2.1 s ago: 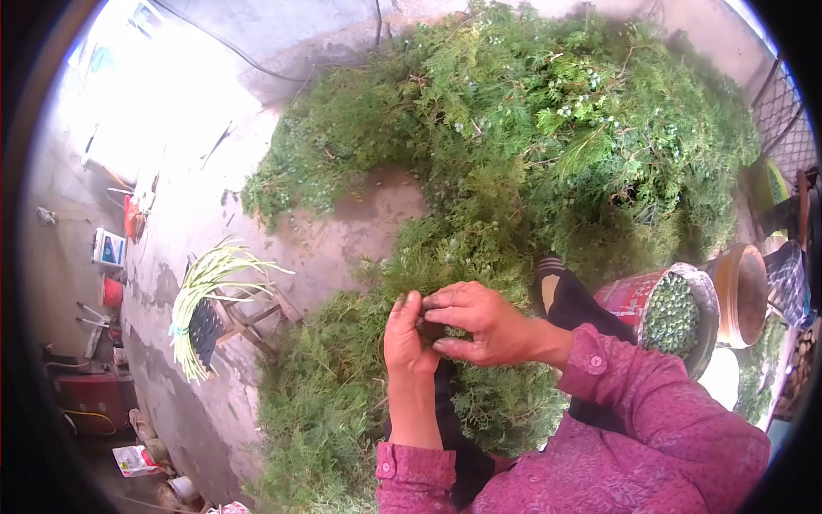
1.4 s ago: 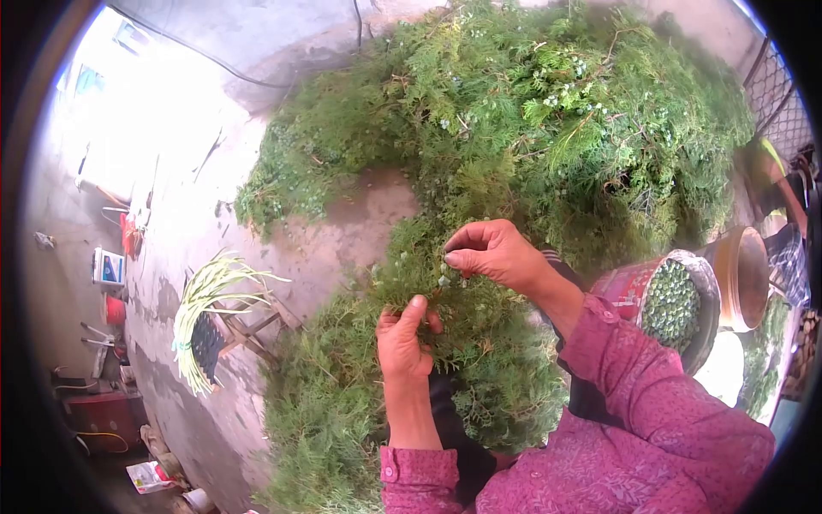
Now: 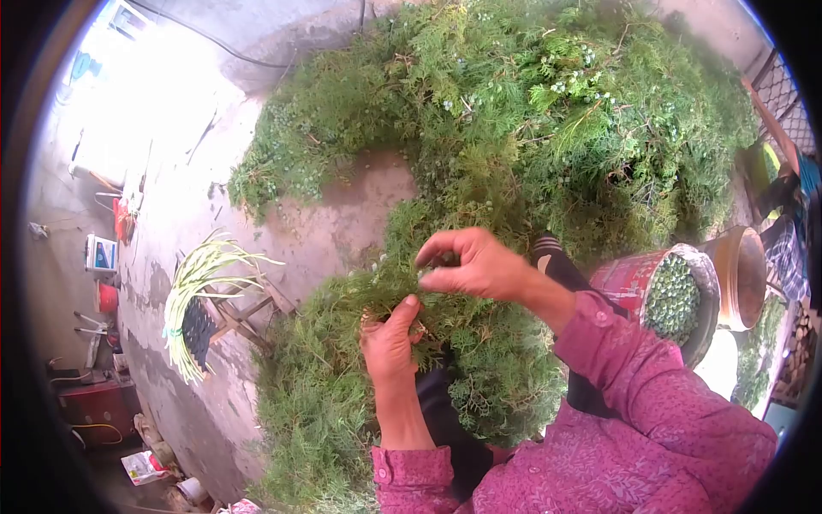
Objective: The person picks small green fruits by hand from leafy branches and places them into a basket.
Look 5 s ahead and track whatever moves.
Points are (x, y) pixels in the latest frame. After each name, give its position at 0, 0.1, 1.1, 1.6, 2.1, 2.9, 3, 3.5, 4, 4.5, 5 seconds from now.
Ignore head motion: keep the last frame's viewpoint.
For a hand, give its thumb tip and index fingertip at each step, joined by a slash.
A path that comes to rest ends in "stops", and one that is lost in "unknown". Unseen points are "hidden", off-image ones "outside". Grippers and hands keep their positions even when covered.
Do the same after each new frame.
small leafy cypress sprig: (398, 289) (396, 290) (377, 304) (374, 301) (401, 300) (410, 295) (410, 294) (411, 283) (405, 284) (419, 284) (424, 289)
handful of small green fruits: (439, 262) (435, 272) (485, 229) (460, 253) (433, 277) (478, 234) (459, 252) (475, 227) (492, 201) (467, 260) (453, 269)
left hand: (410, 297)/(400, 292) (413, 298)/(401, 289) (376, 303)/(376, 309) (369, 300)/(369, 304) (438, 309)/(428, 285) (437, 310)/(425, 289) (436, 310)/(431, 291) (424, 292)/(434, 289) (408, 293)/(420, 301) (428, 292)/(439, 290) (443, 302)/(453, 293)
right hand: (429, 278)/(425, 267) (424, 285)/(420, 271) (467, 208)/(462, 212) (433, 267)/(436, 271) (412, 291)/(414, 290) (463, 211)/(461, 214) (450, 235)/(445, 238) (440, 264)/(437, 267) (487, 190)/(480, 195) (445, 250)/(434, 246) (438, 299)/(423, 276)

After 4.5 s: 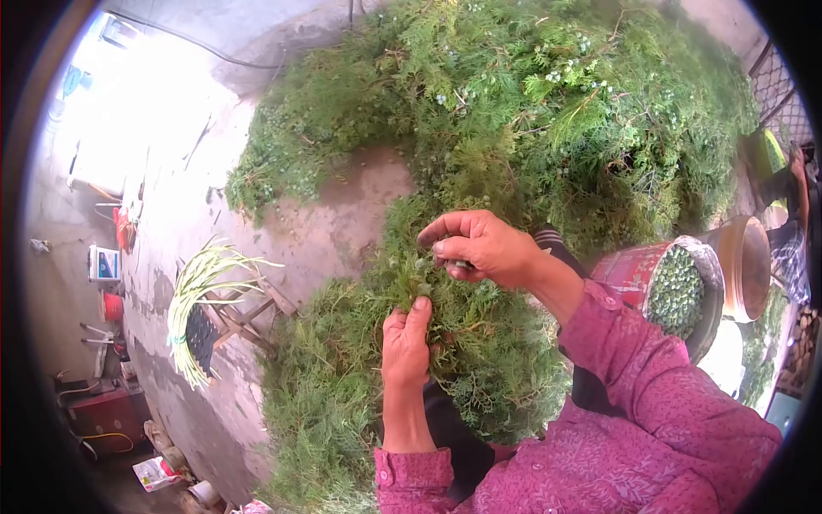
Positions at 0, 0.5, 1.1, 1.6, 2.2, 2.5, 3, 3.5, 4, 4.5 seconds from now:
small leafy cypress sprig: (411, 289) (416, 294) (488, 474) (553, 507) outside outside outside outside hidden hidden
handful of small green fruits: (459, 263) (444, 274) hidden hidden hidden hidden hidden hidden hidden hidden
left hand: (420, 297)/(433, 294) (435, 308)/(447, 297) (503, 475)/(507, 453) (561, 507)/(549, 505) outside outside (555, 508)/(544, 502) outside (308, 506)/(283, 509) (431, 392)/(391, 370)
right hand: (435, 254)/(425, 250) (429, 305)/(414, 281) (635, 364)/(624, 355) (699, 317)/(701, 303) outside/(599, 508) (634, 494)/(628, 491) outside (640, 474)/(633, 471) (699, 307)/(700, 297) (597, 310)/(590, 286)

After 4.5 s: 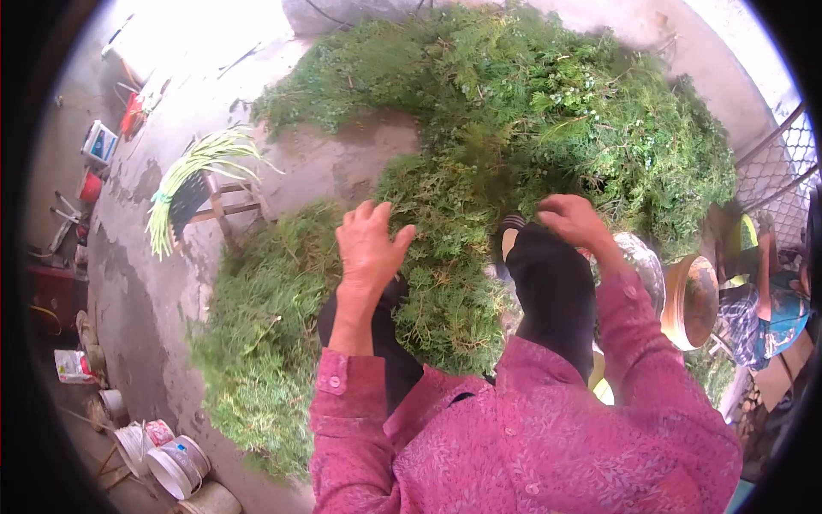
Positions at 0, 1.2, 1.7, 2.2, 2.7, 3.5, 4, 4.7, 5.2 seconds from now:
short leafy cypress sprig: hidden (442, 149) (416, 149) (454, 164) (453, 173) (422, 168) (416, 178) hidden hidden
handful of small green fruits: hidden hidden hidden hidden hidden (531, 161) (595, 206) hidden hidden
left hand: (405, 232)/(380, 206) (419, 171)/(410, 170) (395, 153)/(398, 156) (454, 169)/(455, 170) (456, 176)/(451, 186) (424, 173)/(423, 170) (413, 174)/(414, 179) (343, 216)/(318, 205) (344, 178)/(325, 170)
right hand: (544, 218)/(541, 208) (472, 172)/(474, 174) (462, 149)/(457, 150) (463, 142)/(450, 150) (454, 157)/(446, 166) (532, 140)/(528, 147) (613, 187)/(598, 184) (520, 201)/(524, 189) (400, 217)/(404, 216)

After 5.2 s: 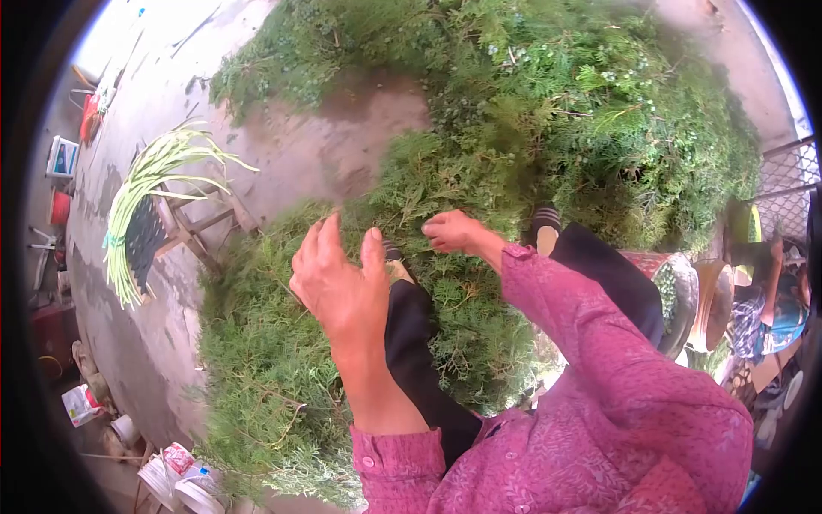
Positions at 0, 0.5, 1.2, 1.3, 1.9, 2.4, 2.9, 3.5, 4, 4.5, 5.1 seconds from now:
large forked cypress branch: (430, 193) (431, 188) (546, 160) (541, 175) (498, 184) (547, 191) (487, 199) (497, 194) (457, 197) (441, 210) (465, 201)
handful of small green fruits: hidden hidden hidden hidden hidden hidden (599, 161) (598, 167) (596, 174) (580, 210) (573, 223)
left hand: (370, 234)/(331, 219) (378, 226)/(342, 209) (488, 229)/(442, 198) (507, 220)/(450, 182) (486, 206)/(487, 195) (530, 233)/(523, 222) (464, 198)/(467, 210) (469, 198)/(477, 207) (465, 207)/(471, 226) (407, 204)/(426, 216) (419, 228)/(410, 219)
right hand: (427, 233)/(429, 227) (439, 202)/(437, 200) (516, 249)/(506, 236) (507, 273)/(499, 266) (610, 147)/(595, 141) (563, 203)/(538, 190) (605, 160)/(590, 146) (541, 214)/(533, 202) (597, 171)/(587, 158) (556, 243)/(539, 207) (532, 250)/(535, 228)

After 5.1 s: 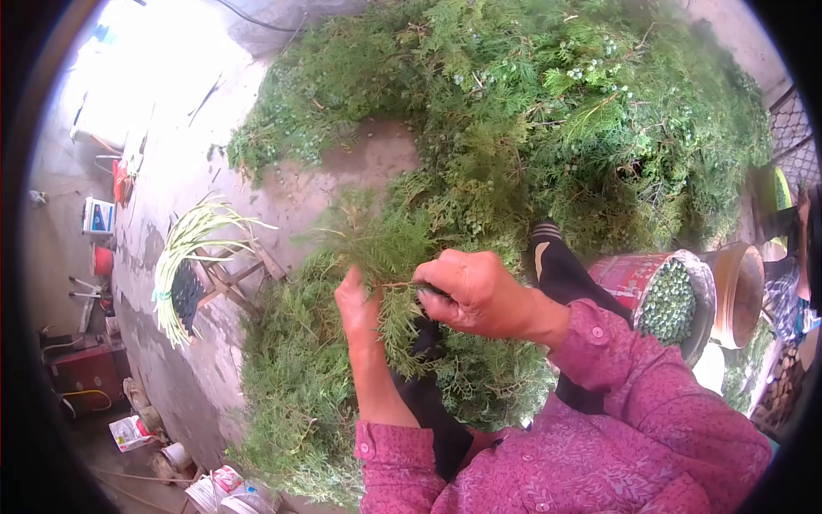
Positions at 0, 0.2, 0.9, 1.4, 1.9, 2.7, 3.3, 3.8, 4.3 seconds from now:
large forked cypress branch: (379, 260) (374, 256) (374, 260) (385, 251) (420, 249) (433, 258) (453, 273) (443, 277) (486, 314)
handful of small green fruits: (458, 269) (457, 273) (455, 277) (487, 215) (500, 212) hidden hidden hidden hidden
left hand: (376, 276)/(368, 269) (376, 272)/(369, 269) (353, 268)/(364, 268) (371, 269)/(377, 266) (430, 282)/(432, 279) (437, 304)/(438, 298) (450, 321)/(454, 312) (454, 321)/(459, 315) (490, 352)/(495, 349)
right hand: (429, 295)/(422, 278) (441, 280)/(428, 271) (432, 295)/(433, 267) (492, 194)/(480, 190) (483, 190)/(476, 186) (478, 223)/(471, 211) (472, 266)/(447, 247) (475, 222)/(468, 219) (504, 211)/(469, 226)

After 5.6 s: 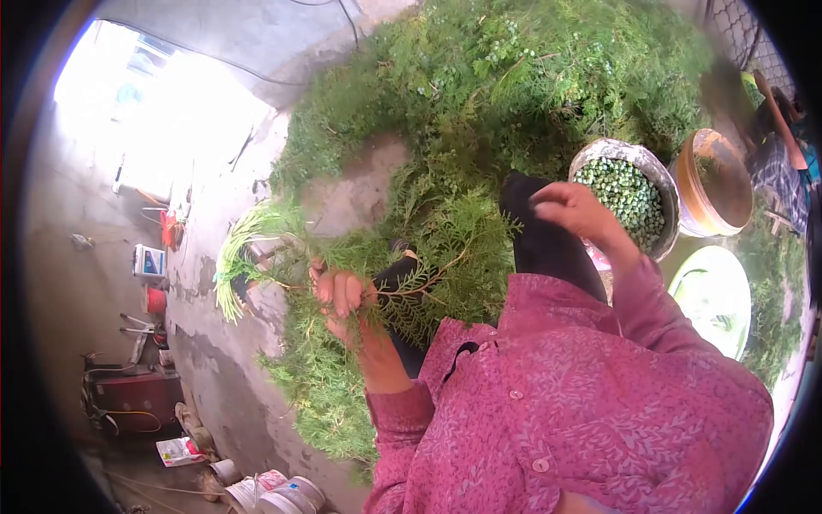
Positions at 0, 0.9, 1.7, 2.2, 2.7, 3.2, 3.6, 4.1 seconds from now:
bushy cypress sprig with fruits: hidden hidden (407, 191) (407, 191) (391, 179) (388, 244) (392, 269) (388, 269)
left hand: (309, 274)/(321, 304) (325, 342)/(300, 330) (369, 213)/(359, 205) (358, 210)/(348, 199) (395, 208)/(405, 208) (400, 259)/(411, 252) (429, 289)/(426, 276) (406, 292)/(393, 279)
right hand: (543, 211)/(536, 203) (503, 227)/(498, 226) (406, 205)/(418, 211) (413, 202)/(416, 204) (408, 205)/(416, 204) (443, 291)/(440, 277) (419, 266)/(389, 232) (432, 273)/(419, 250)

